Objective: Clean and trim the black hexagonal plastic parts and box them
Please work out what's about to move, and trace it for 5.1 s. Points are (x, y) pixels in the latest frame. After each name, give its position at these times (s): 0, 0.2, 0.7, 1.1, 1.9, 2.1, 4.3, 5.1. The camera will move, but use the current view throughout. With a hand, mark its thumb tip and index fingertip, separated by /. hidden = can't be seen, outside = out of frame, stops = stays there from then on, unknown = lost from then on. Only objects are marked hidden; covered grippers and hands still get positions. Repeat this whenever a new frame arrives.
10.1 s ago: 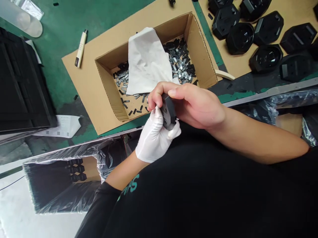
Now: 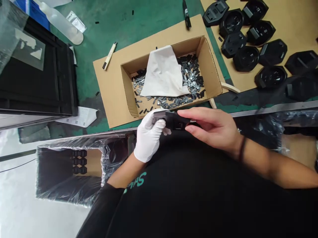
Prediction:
black hexagonal plastic part: (172, 120) (172, 119) (174, 115) (165, 115) (97, 140) (84, 155) hidden (92, 151)
cream-handled cutting pliers: (221, 91) (221, 91) (221, 91) (221, 91) (221, 91) (221, 91) (221, 91) (216, 95)
left hand: (166, 116)/(166, 115) (167, 116)/(166, 112) (156, 109)/(164, 98) (147, 113)/(153, 100) (91, 140)/(105, 126) (82, 155)/(92, 144) (178, 92)/(184, 87) (154, 92)/(174, 88)
right hand: (183, 128)/(175, 115) (182, 126)/(172, 109) (183, 109)/(177, 100) (174, 108)/(176, 105) (94, 134)/(109, 126) (81, 149)/(91, 141) unknown

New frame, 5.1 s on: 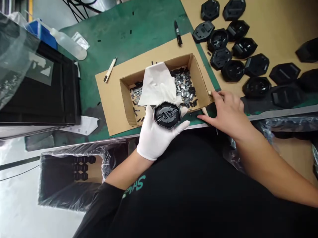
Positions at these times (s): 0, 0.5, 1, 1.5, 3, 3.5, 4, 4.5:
black hexagonal plastic part: (167, 115) (159, 124) (156, 126) (154, 126) (163, 123) (165, 126) (164, 124) (160, 122)
cream-handled cutting pliers: (208, 104) (235, 96) (168, 128) (166, 129) (166, 112) (205, 78) (178, 121) (174, 122)
left hand: (149, 105)/(168, 100) (148, 112)/(158, 108) (134, 112)/(155, 109) (131, 115)/(152, 108) (151, 108)/(164, 103) (143, 104)/(168, 112) (141, 108)/(169, 110) (135, 111)/(164, 109)
right hand: (198, 114)/(209, 93) (234, 106)/(216, 100) (172, 137)/(162, 116) (167, 140)/(159, 114) (162, 119)/(161, 114) (199, 88)/(196, 81) (181, 128)/(173, 103) (178, 131)/(166, 109)

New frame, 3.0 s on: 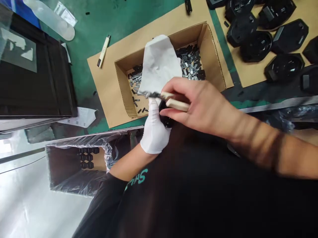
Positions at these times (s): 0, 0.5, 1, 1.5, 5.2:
cream-handled cutting pliers: (170, 100) (222, 54) (185, 112) (179, 112) (243, 80)
left hand: (152, 96)/(167, 90) (141, 91)/(173, 100) (139, 96)/(173, 97) (132, 100)/(169, 96) (134, 96)/(178, 101)
right hand: (166, 109)/(164, 103) (211, 69)/(209, 59) (189, 119)/(179, 90) (184, 124)/(170, 98) (235, 89)/(245, 68)

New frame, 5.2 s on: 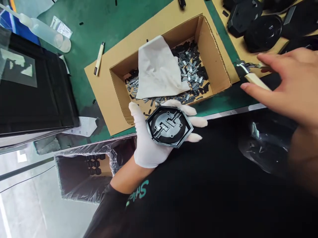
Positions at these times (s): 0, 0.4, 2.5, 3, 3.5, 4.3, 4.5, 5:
black hexagonal plastic part: (169, 126) (184, 122) hidden hidden hidden hidden hidden hidden
black hexagonal plastic part: hidden hidden hidden hidden (152, 104) (162, 122) (164, 121) (173, 118)
cream-handled cutting pliers: (252, 73) (240, 75) (242, 78) stops
left hand: (131, 103)/(178, 106) (191, 100)/(191, 102) unknown
right hand: (245, 85)/(253, 59) (236, 84)/(232, 70) unknown

